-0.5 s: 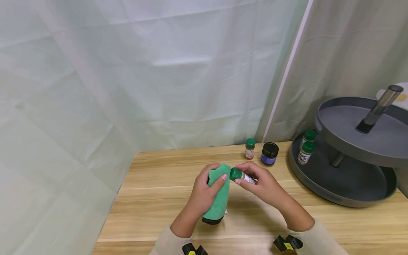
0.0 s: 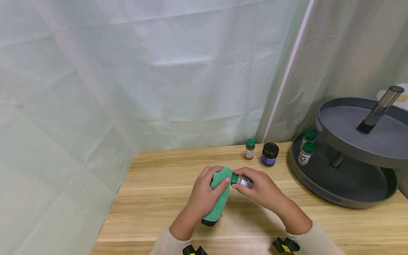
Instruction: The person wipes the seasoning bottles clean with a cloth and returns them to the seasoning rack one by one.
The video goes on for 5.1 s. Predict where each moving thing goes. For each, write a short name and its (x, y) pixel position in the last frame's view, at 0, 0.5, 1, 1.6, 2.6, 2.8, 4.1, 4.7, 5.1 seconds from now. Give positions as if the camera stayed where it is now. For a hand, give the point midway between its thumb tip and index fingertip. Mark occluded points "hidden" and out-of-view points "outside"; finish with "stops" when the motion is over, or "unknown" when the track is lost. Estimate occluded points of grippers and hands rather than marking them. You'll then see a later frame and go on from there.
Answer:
green cloth with black trim: (218, 196) (215, 198) (215, 196) (216, 197) (214, 199) (214, 199) (222, 197) (229, 201) (234, 205)
left hand: (222, 174) (220, 175) (218, 173) (219, 173) (220, 176) (219, 175) (217, 170) (226, 178) (234, 183)
right hand: (225, 181) (224, 185) (226, 181) (227, 177) (223, 188) (223, 188) (230, 173) (234, 170) (239, 166)

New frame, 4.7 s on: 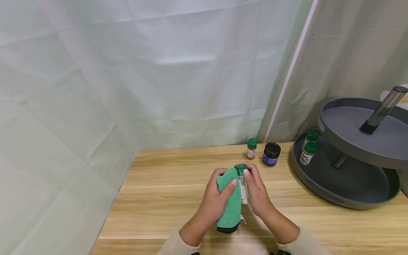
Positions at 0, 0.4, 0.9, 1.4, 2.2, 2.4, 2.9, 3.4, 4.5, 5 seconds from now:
green cloth with black trim: (231, 200) (235, 205) (235, 204) (226, 196) (235, 205) (234, 202) (225, 195) (233, 203) (226, 196) (231, 201)
green-capped seasoning bottle: (242, 184) (246, 180) (246, 180) (240, 183) (247, 177) (244, 179) (239, 184) (246, 178) (240, 182) (245, 177)
left hand: (228, 177) (236, 183) (233, 180) (221, 171) (233, 180) (230, 177) (221, 170) (232, 179) (223, 171) (231, 178)
right hand: (236, 169) (241, 165) (243, 168) (232, 169) (244, 164) (239, 166) (231, 170) (241, 164) (233, 168) (239, 164)

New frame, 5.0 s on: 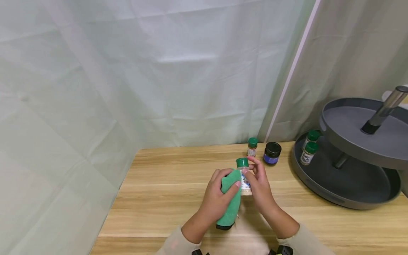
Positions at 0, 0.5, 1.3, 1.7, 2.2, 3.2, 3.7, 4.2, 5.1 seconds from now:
green cloth with black trim: (231, 200) (230, 198) (227, 196) (235, 203) (228, 197) (234, 203) (226, 195) (225, 195) (229, 198)
left hand: (231, 177) (229, 175) (226, 172) (236, 181) (226, 172) (235, 180) (223, 170) (224, 171) (229, 175)

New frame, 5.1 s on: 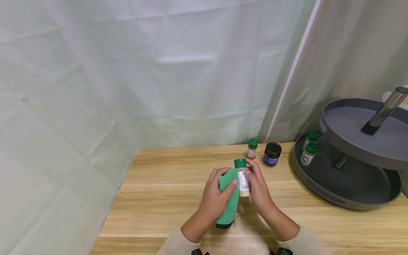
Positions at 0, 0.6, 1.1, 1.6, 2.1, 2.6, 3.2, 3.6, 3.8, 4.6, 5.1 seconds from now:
green-capped seasoning bottle: (242, 178) (239, 181) (248, 174) (251, 165) (245, 169) (248, 166) (251, 163) (248, 167) (248, 168) (252, 165) (251, 166)
left hand: (229, 175) (224, 172) (235, 181) (224, 172) (219, 169) (218, 168) (226, 174) (222, 171) (221, 170) (227, 175) (225, 173)
right hand: (239, 165) (230, 168) (243, 162) (250, 156) (236, 165) (238, 163) (242, 161) stops

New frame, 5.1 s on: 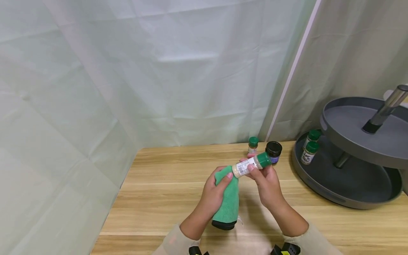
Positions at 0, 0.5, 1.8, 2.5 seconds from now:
green-capped seasoning bottle: (252, 165) (253, 164) (253, 160) (268, 153)
left hand: (226, 172) (229, 175) (219, 169) (213, 172)
right hand: (242, 161) (244, 160) (244, 156) (261, 152)

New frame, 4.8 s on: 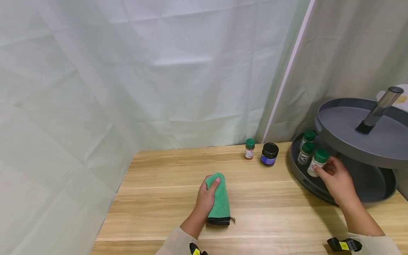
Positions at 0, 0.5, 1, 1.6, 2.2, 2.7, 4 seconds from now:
green-capped seasoning bottle: (317, 164) (316, 168) (316, 169) (313, 167) (308, 160) (307, 158) (309, 155)
right hand: (311, 163) (311, 167) (311, 169) (308, 166) (305, 159) (307, 158) (279, 153)

